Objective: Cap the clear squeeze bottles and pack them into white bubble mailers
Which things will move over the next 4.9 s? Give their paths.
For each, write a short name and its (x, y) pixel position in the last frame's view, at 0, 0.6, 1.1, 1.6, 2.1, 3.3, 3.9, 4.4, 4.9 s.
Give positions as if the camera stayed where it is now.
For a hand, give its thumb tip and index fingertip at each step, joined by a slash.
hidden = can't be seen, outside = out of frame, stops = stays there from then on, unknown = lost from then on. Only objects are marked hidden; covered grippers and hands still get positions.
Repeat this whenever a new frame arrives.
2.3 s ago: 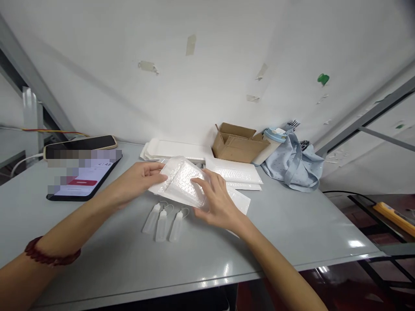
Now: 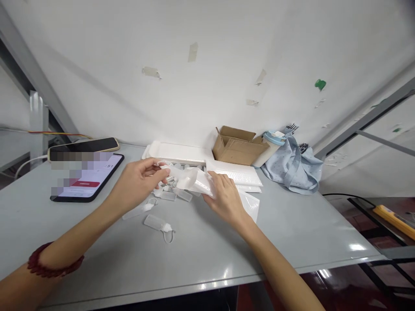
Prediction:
clear squeeze bottle: (157, 224) (157, 224) (157, 224) (163, 223) (182, 174) hidden hidden hidden hidden
clear squeeze bottle: (137, 212) (137, 212) (137, 212) (137, 212) (137, 212) hidden (145, 218) (180, 180) hidden
left hand: (172, 170)/(168, 173) (182, 189)/(184, 189) (178, 202)/(176, 201) (162, 223)/(172, 222) (174, 173)/(170, 169) (180, 188)/(182, 189) (158, 207)/(159, 208) (180, 183)/(176, 183) (180, 188)/(179, 194)
right hand: (206, 192)/(204, 172) (202, 201)/(195, 180) (207, 192)/(206, 174) (207, 191)/(205, 174) (206, 192)/(204, 174) (204, 198)/(196, 180) (206, 193)/(203, 173) (204, 195)/(201, 175) (201, 202)/(194, 183)

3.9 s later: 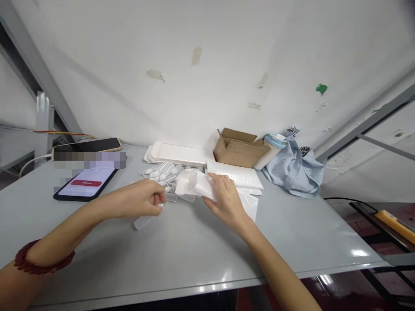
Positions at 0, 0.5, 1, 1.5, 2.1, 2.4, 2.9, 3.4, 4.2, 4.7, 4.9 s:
white bubble mailer: (217, 193) (217, 194) (215, 201) (214, 205) (215, 196) (210, 198) (212, 204) (220, 203) (238, 174) (237, 172) (235, 172)
clear squeeze bottle: (147, 218) (182, 181) hidden hidden hidden hidden hidden hidden hidden hidden hidden
left hand: (159, 208)/(161, 209) (182, 184)/(177, 184) (181, 189)/(180, 194) (179, 199)/(174, 212) (180, 181)/(175, 175) (181, 185)/(166, 199) (184, 182)/(171, 200) (182, 197)/(199, 190) (216, 175)/(210, 180) (217, 166)/(212, 173) (198, 161)/(198, 157)
right hand: (207, 194)/(205, 174) (206, 197)/(202, 176) (202, 204)/(195, 184) (198, 207)/(190, 190) (202, 198)/(199, 180) (197, 202)/(196, 178) (201, 204)/(190, 185) (206, 198)/(195, 190) (218, 183)/(217, 163) (235, 179)/(229, 173) (236, 179)/(230, 174)

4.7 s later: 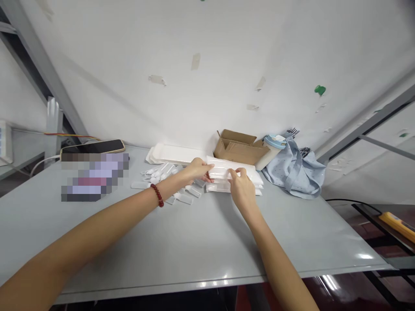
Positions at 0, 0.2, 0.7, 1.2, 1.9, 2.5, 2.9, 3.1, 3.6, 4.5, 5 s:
white bubble mailer: (178, 154) (178, 154) (179, 154) (181, 153) (182, 150) (190, 189) (190, 197) (195, 190) (195, 200) (209, 199) (211, 201)
left hand: (216, 166)/(211, 173) (197, 161)/(198, 157) (174, 159)/(177, 157) (173, 156)/(173, 162) (155, 156)/(157, 159) (177, 219)/(188, 216) (182, 228)/(190, 231) (180, 199)/(185, 197) (178, 197)/(174, 199) (156, 167)/(158, 165) (159, 167)/(155, 162)
right hand: (234, 179)/(228, 174) (235, 179)/(228, 175) (224, 187)/(217, 178) (218, 186)/(215, 177) (216, 180)/(219, 166) (189, 219)/(192, 181) (193, 225)/(192, 182) (196, 215)/(196, 179) (191, 221)/(187, 185) (201, 205)/(192, 188) (199, 208)/(191, 187)

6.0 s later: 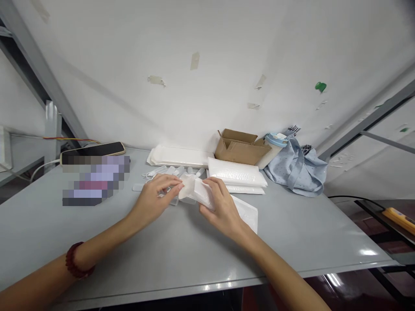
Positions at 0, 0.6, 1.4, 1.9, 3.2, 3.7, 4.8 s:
white bubble mailer: (219, 200) (219, 199) (215, 206) (216, 203) (216, 209) (216, 196) (215, 201)
clear squeeze bottle: hidden (154, 193) (169, 186) (181, 187) hidden hidden hidden
clear squeeze bottle: (139, 187) (139, 187) (139, 187) (139, 187) (139, 187) (149, 188) (180, 185)
left hand: (183, 186)/(183, 189) (163, 188)/(155, 185) (177, 193)/(174, 185) (179, 181)/(168, 178) (190, 201)/(190, 216) (147, 191)/(149, 189) (180, 189)/(184, 184)
right hand: (203, 205)/(201, 183) (205, 202)/(202, 182) (199, 212)/(192, 191) (202, 208)/(197, 187) (199, 211)/(192, 193) (205, 203)/(203, 182) (202, 208)/(198, 185)

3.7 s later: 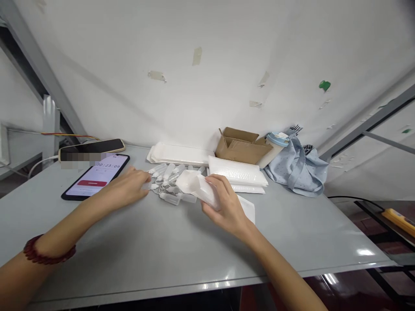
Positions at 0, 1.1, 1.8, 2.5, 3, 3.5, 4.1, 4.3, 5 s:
white bubble mailer: (217, 195) (215, 199) (210, 200) (205, 202) (212, 203) (218, 207) (226, 196) (239, 193) (242, 166)
clear squeeze bottle: (148, 186) (180, 184) hidden hidden hidden hidden hidden hidden hidden
left hand: (147, 189)/(149, 186) (180, 187)/(184, 182) (183, 192)/(180, 176) (183, 190)/(180, 191) (180, 193)/(188, 182) (177, 202)/(195, 194) (191, 203)/(190, 213) (203, 192)/(198, 203) (220, 163)/(214, 168)
right hand: (205, 202)/(204, 181) (202, 206)/(198, 183) (204, 211)/(198, 187) (197, 210)/(190, 188) (200, 203)/(194, 187) (195, 206)/(191, 198) (198, 200)/(199, 190) (203, 197)/(203, 186) (238, 176)/(230, 172)

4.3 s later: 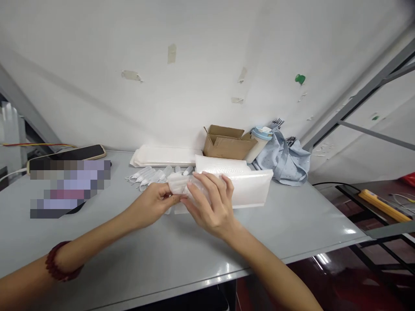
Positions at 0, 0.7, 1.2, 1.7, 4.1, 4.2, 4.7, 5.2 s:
white bubble mailer: (222, 190) (228, 163) (227, 162) (236, 200) stops
white bubble mailer: (165, 155) (165, 155) (165, 155) hidden (158, 158) (148, 162) (175, 179) (178, 194)
left hand: (187, 192)/(184, 203) (206, 161)/(201, 166) (165, 160)/(162, 160) unknown
right hand: (187, 197)/(186, 186) (225, 173)/(217, 169) (229, 176)/(218, 169) (220, 177)/(211, 173) (136, 218)/(123, 186) (151, 206)/(149, 162) (188, 201)/(181, 170) (179, 212)/(166, 186)

